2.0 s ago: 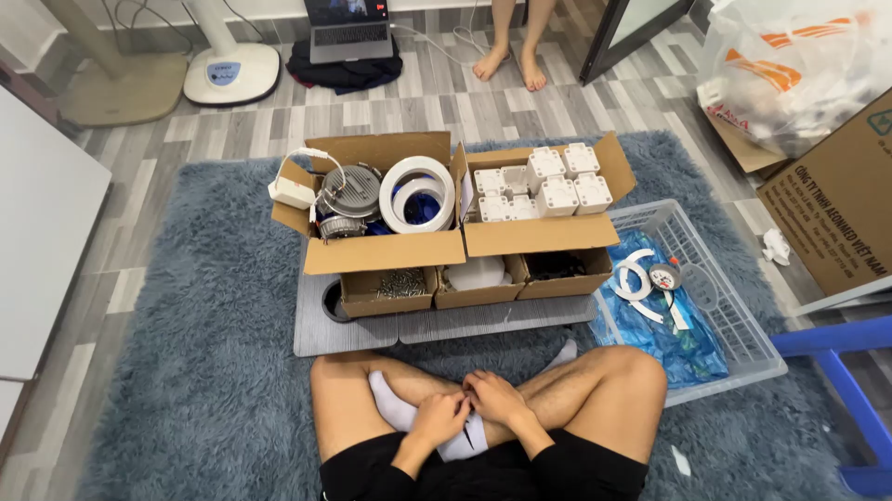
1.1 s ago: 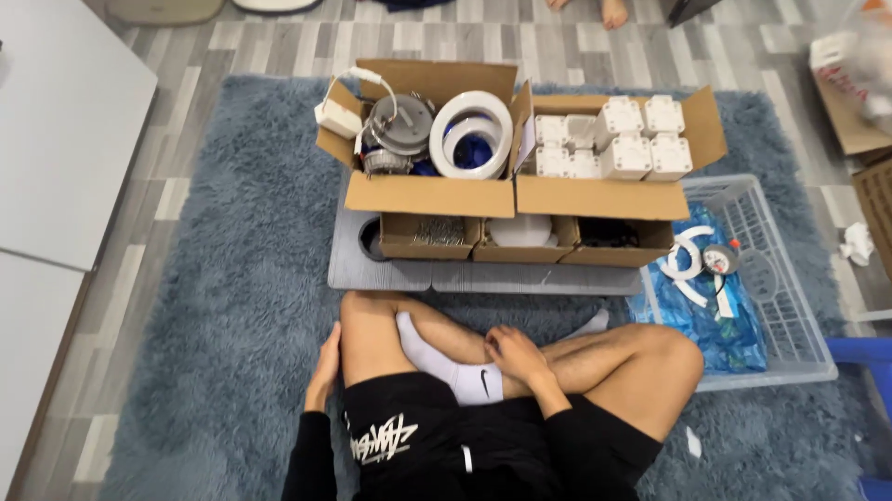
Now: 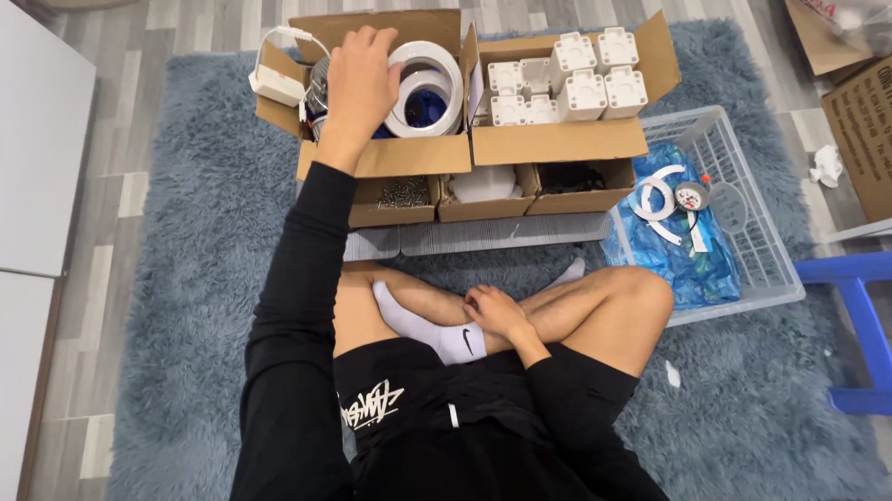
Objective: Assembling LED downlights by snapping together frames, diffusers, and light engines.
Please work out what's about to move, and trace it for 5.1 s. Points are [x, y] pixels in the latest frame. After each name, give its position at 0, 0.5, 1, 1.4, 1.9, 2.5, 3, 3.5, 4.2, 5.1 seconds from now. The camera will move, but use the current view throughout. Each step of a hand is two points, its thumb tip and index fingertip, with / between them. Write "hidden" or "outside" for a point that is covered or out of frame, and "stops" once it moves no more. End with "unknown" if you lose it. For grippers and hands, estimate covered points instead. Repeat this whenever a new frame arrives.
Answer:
white plastic ring frame: [422, 86] [427, 76] [451, 262] [465, 265] stops
frosted diffuser disc: [482, 182] [482, 182] [482, 182] [482, 182] [482, 182] [482, 182] [482, 182] [471, 183] [485, 178] [494, 245]
left hand: [398, 63]/[393, 33] [387, 95]/[387, 96] [440, 286]/[439, 294] [451, 287]/[452, 294] [450, 289]/[444, 283] [456, 294]/[422, 259] [460, 293]/[440, 266] stops
right hand: [466, 307]/[468, 302] [467, 309]/[470, 306] [495, 288]/[490, 285] [507, 272]/[500, 264] [502, 275]/[500, 268] [498, 279]/[492, 276] [507, 209]/[499, 199] [460, 168]/[483, 175] [470, 188]/[495, 173] [509, 243]/[518, 219]

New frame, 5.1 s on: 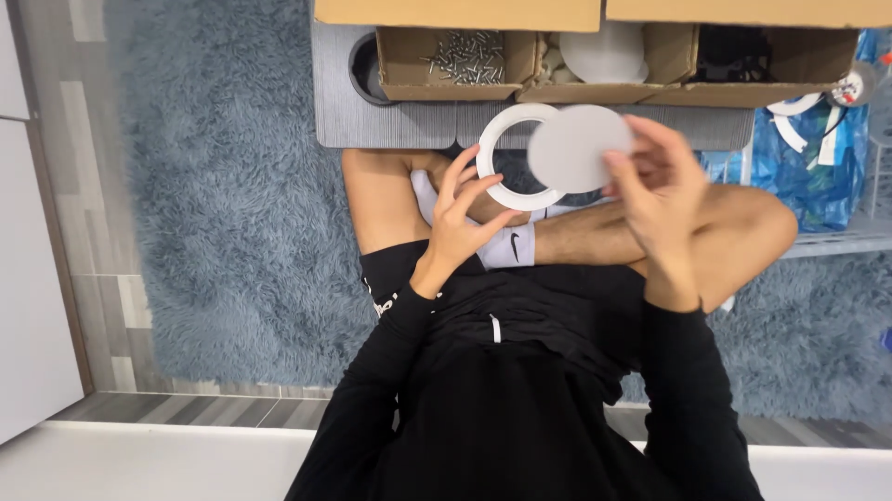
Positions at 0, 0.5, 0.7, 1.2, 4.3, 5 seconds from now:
white plastic ring frame: [527, 156] [526, 157] [525, 157] [528, 157] [546, 74] [546, 74]
frosted diffuser disc: [580, 149] [528, 155] [526, 155] [528, 157] [546, 74] [546, 74]
right hand: [608, 155]/[631, 119] [550, 157]/[563, 126] [550, 156]/[563, 130] [573, 164]/[594, 150] [578, 190]/[577, 183] [531, 278]/[556, 270]

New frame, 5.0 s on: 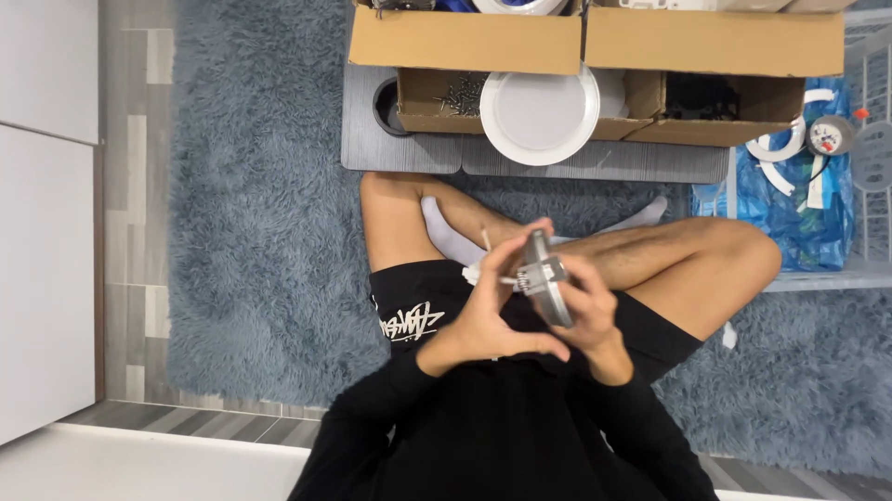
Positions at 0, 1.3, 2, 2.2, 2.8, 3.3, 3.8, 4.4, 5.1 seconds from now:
white plastic ring frame: [539, 110] [497, 192] [416, 238] [416, 238] [416, 238] [421, 239] [423, 237] [429, 233] [464, 245]
frosted diffuser disc: [539, 110] [497, 193] [417, 238] [414, 238] hidden hidden hidden hidden hidden
gray finned light engine with white cable: [545, 280] [654, 267] [460, 255] [449, 252] [431, 246] [427, 245] [427, 243] [438, 239] [446, 251]
left hand: [562, 363]/[528, 230] [463, 222]/[472, 209] [392, 254]/[392, 243] [385, 254]/[373, 241] [416, 253]/[402, 222] [411, 252]/[406, 227] [412, 247]/[408, 225] [435, 277]/[452, 224] [456, 285]/[461, 223]
right hand: [530, 295]/[554, 286] [636, 308]/[648, 261] [481, 267]/[478, 235] [468, 260]/[461, 227] [463, 243]/[461, 220] [451, 248]/[462, 235] [451, 246]/[465, 239] [446, 244]/[463, 235] [481, 258]/[488, 211]

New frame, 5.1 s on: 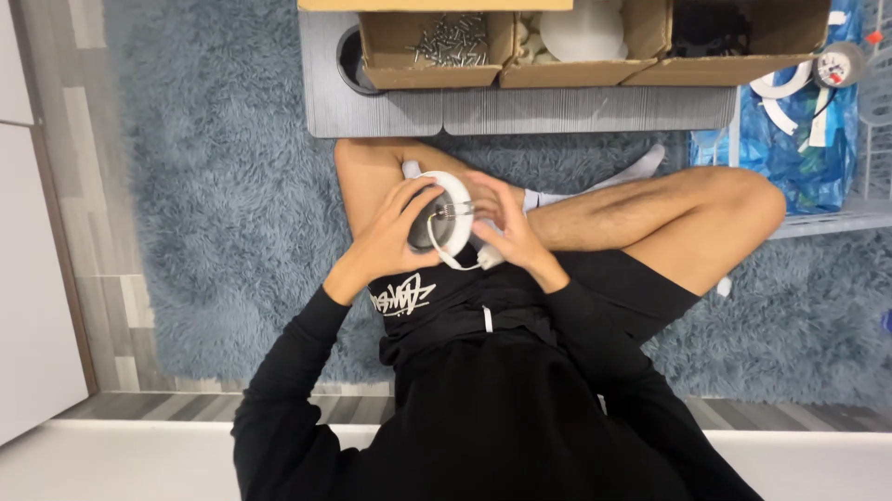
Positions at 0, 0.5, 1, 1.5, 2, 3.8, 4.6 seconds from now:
white plastic ring frame: [449, 214] [552, 232] [598, 228] [669, 260] [648, 239] hidden [869, 14]
gray finned light engine with white cable: [431, 221] [530, 234] [568, 227] [629, 261] [617, 240] hidden hidden
left hand: [444, 257]/[445, 190] [549, 288]/[543, 191] [602, 283]/[606, 175] [642, 314]/[665, 224] [631, 302]/[650, 180] [499, 207]/[491, 191] [500, 206]/[489, 193]
right hand: [469, 227]/[474, 174] [550, 295]/[557, 154] [559, 277]/[587, 165] [641, 298]/[638, 189] [671, 243]/[604, 194] [862, 29]/[864, 27] [827, 65]/[840, 67]

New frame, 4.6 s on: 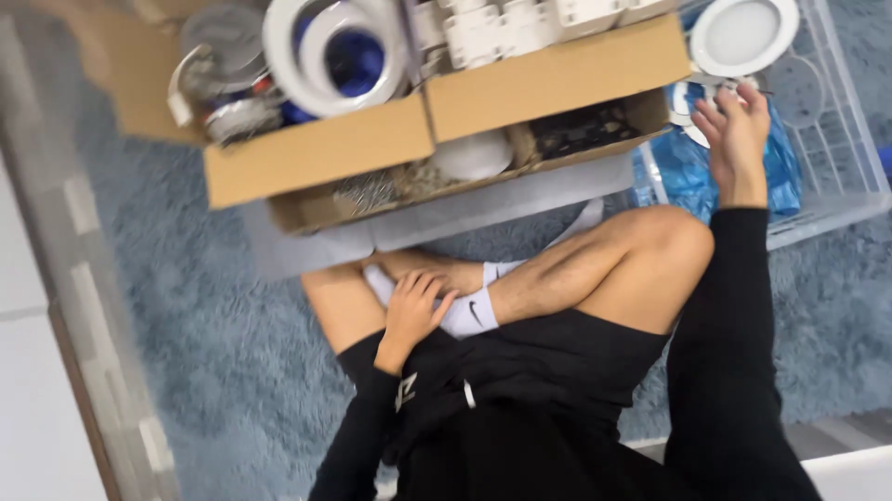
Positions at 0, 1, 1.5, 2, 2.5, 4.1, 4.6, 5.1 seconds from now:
white plastic ring frame: [334, 46] [358, 93] [349, 157] [399, 153] [398, 147] stops
frosted diffuser disc: [470, 154] [470, 154] [470, 154] [474, 153] [479, 152] [392, 145] stops
left hand: [456, 293]/[444, 283] [289, 126]/[277, 134] [290, 223]/[316, 224] [372, 223]/[387, 224] [375, 219]/[386, 216] [416, 195]/[382, 151] unknown
right hand: [722, 91]/[739, 85] [661, 198]/[660, 194] [653, 184]/[648, 182] [437, 188]/[470, 188] [509, 148]/[483, 148] [500, 270]/[491, 263] [501, 279]/[490, 274] [498, 288]/[491, 281]

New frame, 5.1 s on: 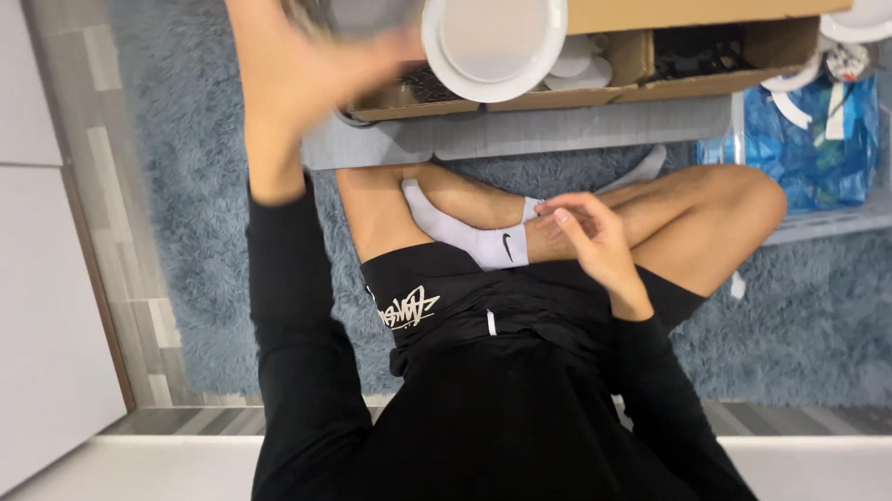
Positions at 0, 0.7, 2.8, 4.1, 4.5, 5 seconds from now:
white plastic ring frame: [493, 29] [493, 29] [489, 30] [571, 178] [574, 188] [607, 213]
gray finned light engine: hidden [514, 142] [500, 26] [541, 186] [556, 186] [585, 214]
right hand: [558, 213]/[550, 205] [549, 138]/[565, 98] [522, 14]/[557, 13] [565, 235]/[572, 94] [581, 233]/[591, 106] [641, 238]/[608, 149]

